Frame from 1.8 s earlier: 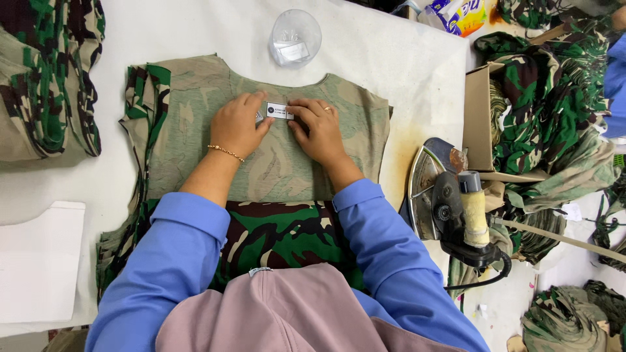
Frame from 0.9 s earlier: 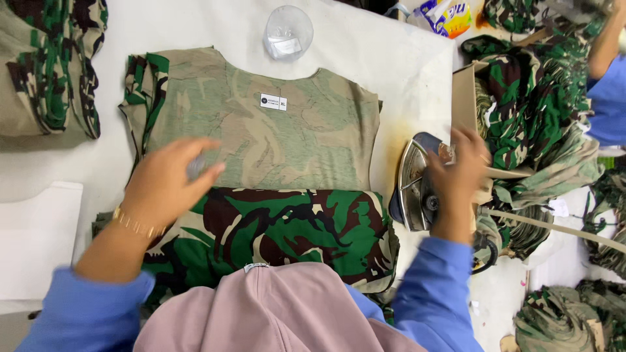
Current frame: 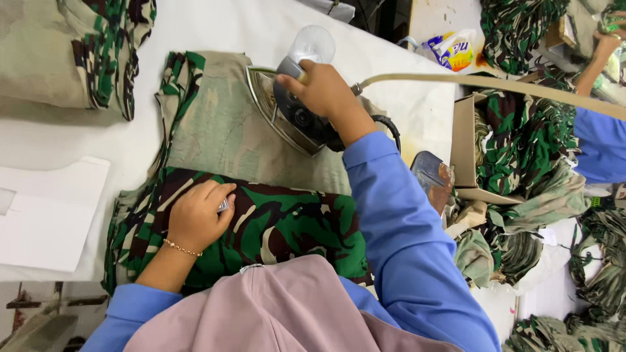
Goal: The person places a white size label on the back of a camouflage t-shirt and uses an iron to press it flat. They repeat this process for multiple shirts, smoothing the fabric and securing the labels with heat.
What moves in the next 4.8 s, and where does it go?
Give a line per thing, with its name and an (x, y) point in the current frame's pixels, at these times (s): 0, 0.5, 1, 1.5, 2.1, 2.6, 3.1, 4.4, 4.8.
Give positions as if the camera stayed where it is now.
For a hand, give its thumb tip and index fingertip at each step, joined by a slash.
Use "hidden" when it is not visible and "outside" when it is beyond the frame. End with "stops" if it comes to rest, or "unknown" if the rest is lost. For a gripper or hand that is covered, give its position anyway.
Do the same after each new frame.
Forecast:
steam iron with taped handle: (301, 110) (412, 180) (438, 198) stops
stack of white size labels: (223, 204) (223, 205) (225, 205) (268, 262) (202, 258) (226, 101) (225, 44) hidden hidden
camouflage t-shirt panel: (269, 223) (269, 223) (269, 223) (265, 214) (272, 216) (282, 153) (282, 136) (284, 139) (272, 132)
left hand: (230, 196)/(234, 187) (231, 195)/(234, 188) (235, 201)/(236, 193) (280, 277)/(278, 253) (206, 262)/(208, 256) (234, 105)/(222, 99) (230, 46)/(224, 41) (268, 108)/(276, 97) (178, 71)/(176, 67)
right hand: (280, 77)/(301, 74) (416, 134)/(429, 141) (348, 211)/(362, 192) (300, 247)/(304, 249) (365, 265)/(364, 262) (351, 132)/(356, 133) (354, 86)/(360, 86) (317, 95)/(324, 87) (314, 118)/(330, 90)

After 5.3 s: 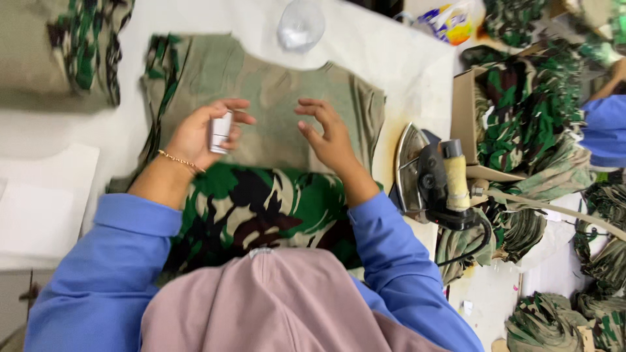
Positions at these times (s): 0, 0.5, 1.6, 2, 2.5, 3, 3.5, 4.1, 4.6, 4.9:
steam iron with taped handle: (437, 179) (437, 179) (437, 179) (437, 179) (437, 179) (437, 179) (437, 179) (432, 177) (349, 129) (299, 85)
stack of white size labels: (220, 132) (257, 215) (262, 225) (251, 193) (264, 95) (263, 92) (265, 93) (202, 140) (224, 177) (224, 174)
white XL size label: hidden hidden (279, 207) (280, 191) (287, 93) (280, 91) (282, 91) (287, 88) stops
left hand: (224, 114)/(246, 105) (256, 211)/(280, 172) (266, 206)/(286, 181) (274, 196)/(270, 186) (270, 105)/(267, 91) (269, 101)/(267, 82) (269, 99)/(270, 80) (222, 138)/(216, 116) (232, 171)/(234, 158) (225, 171)/(233, 156)
right hand: (297, 123)/(295, 111) (263, 205)/(259, 190) (297, 215)/(293, 215) (295, 201)/(298, 173) (296, 90)/(298, 87) (284, 101)/(289, 84) (286, 101)/(290, 84) (434, 147)/(463, 142) (336, 108)/(357, 96) (278, 41)/(297, 40)

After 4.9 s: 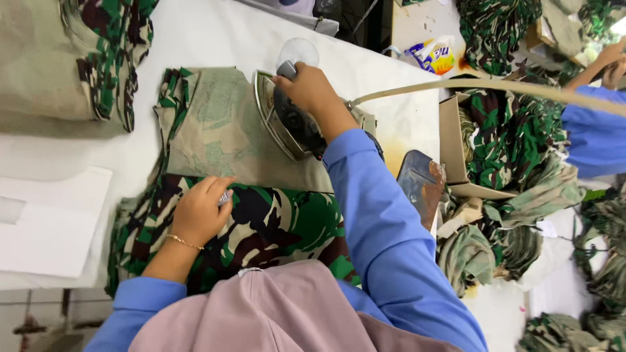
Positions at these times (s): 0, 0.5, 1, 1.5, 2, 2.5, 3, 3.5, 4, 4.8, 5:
steam iron with taped handle: (295, 115) (393, 178) (431, 202) stops
stack of white size labels: (225, 198) (219, 196) (226, 199) (277, 248) (265, 259) (270, 260) (276, 260) (169, 212) (202, 114) (254, 108) (266, 107)
camouflage t-shirt panel: (264, 225) (264, 225) (264, 225) (264, 226) (267, 225) (268, 229) (270, 229) (276, 215) (269, 164) (277, 148) (279, 150)
left hand: (227, 194)/(234, 180) (225, 193)/(231, 181) (235, 196)/(236, 179) (274, 252)/(276, 250) (272, 270)/(273, 258) (293, 265)/(286, 254) (293, 275)/(281, 257) (181, 220)/(187, 209) (215, 117)/(208, 117) (263, 106)/(263, 107) (269, 111)/(265, 106)
right hand: (276, 77)/(293, 76) (392, 136)/(408, 141) (324, 249)/(323, 225) (288, 280)/(300, 256) (303, 258)/(301, 256) (302, 260)/(306, 249) (339, 254)/(326, 247) (390, 231)/(370, 215) (340, 141)/(331, 137) (303, 112)/(305, 107) (302, 120)/(306, 117)

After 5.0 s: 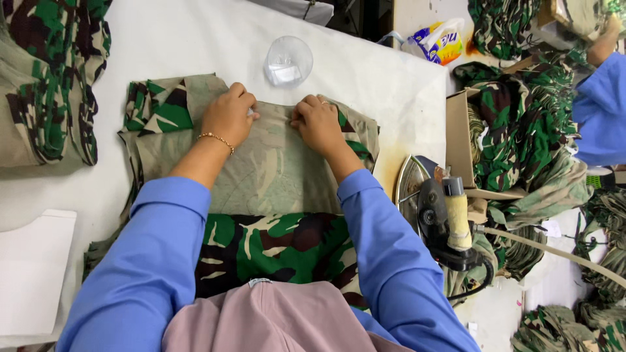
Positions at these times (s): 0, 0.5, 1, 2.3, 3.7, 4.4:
stack of white size labels: (251, 112) hidden hidden (218, 190) (269, 283) (279, 268)
left hand: (255, 117)/(250, 112) (259, 124)/(258, 124) (248, 128)/(254, 106) (229, 200)/(228, 184) (254, 262)/(271, 226) (281, 261)/(283, 236)
right hand: (293, 124)/(298, 121) (294, 111)/(294, 109) (296, 123)/(301, 94) (298, 159)/(299, 134) (272, 295)/(290, 272) (302, 267)/(306, 266)

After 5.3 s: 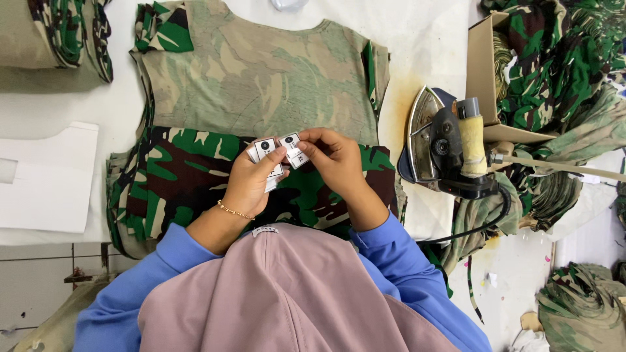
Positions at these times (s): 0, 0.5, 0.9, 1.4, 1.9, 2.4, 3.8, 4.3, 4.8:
stack of white size labels: (266, 160) (267, 166) (267, 174) (266, 177) (265, 174) (243, 171) (254, 56) (259, 57) (231, 48)
white XL size label: (293, 150) (296, 160) (296, 171) (297, 173) (296, 173) (260, 159) (274, 49) stops
left hand: (283, 149)/(280, 140) (287, 156)/(286, 149) (286, 162)/(286, 156) (282, 164)/(285, 159) (287, 168)/(283, 163) (253, 154)/(247, 150) (256, 66)/(255, 46) (261, 68)/(260, 47) (236, 58)/(235, 36)
right hand: (299, 142)/(300, 136) (301, 147)/(293, 136) (301, 161)/(293, 154) (305, 169)/(296, 168) (287, 183)/(294, 174) (308, 137)/(316, 136) (282, 60)/(285, 42) (283, 65)/(287, 47) (319, 86)/(319, 69)

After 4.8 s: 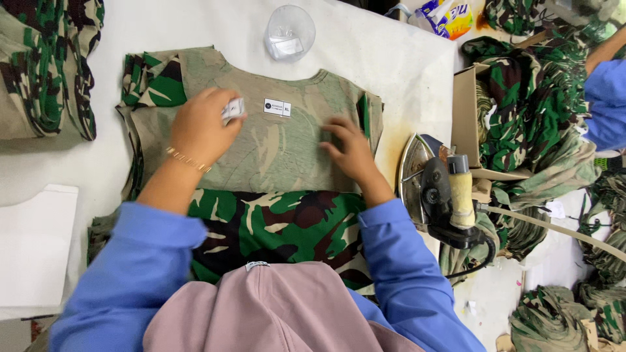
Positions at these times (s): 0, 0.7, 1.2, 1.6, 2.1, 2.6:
steam iron with taped handle: (440, 195) (390, 179) (292, 115) (405, 145) (436, 195) (436, 195)
stack of white size labels: (233, 110) (229, 198) (229, 201) (229, 198) (217, 192) (266, 260)
camouflage t-shirt panel: (272, 227) (272, 227) (272, 227) (272, 227) (272, 227) (253, 226)
left hand: (238, 120)/(237, 99) (226, 200)/(229, 183) (220, 207)/(229, 190) (227, 200)/(228, 186) (220, 194)/(221, 181) (272, 270)/(265, 250)
right hand: (320, 143)/(321, 126) (385, 148)/(405, 135) (264, 73)/(289, 55) (409, 98)/(432, 96) (349, 199)/(362, 179) (291, 233)/(297, 239)

